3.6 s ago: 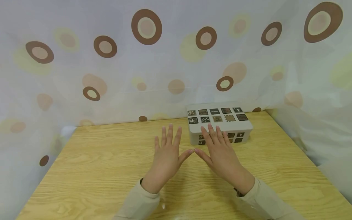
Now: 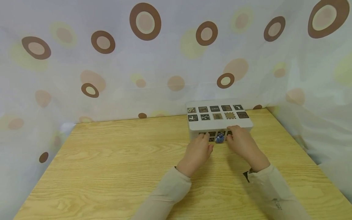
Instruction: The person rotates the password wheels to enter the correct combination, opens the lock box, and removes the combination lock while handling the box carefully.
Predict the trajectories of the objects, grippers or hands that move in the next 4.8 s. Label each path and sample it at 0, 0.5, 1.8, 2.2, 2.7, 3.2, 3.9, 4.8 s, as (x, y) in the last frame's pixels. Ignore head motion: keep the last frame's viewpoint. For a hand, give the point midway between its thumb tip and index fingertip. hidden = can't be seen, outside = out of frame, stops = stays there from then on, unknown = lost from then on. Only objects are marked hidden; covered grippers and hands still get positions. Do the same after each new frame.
left hand: (213, 139) (218, 139) (223, 141) (224, 141) (222, 141) (223, 141) (223, 140) (225, 142)
right hand: (230, 130) (230, 132) (227, 138) stops

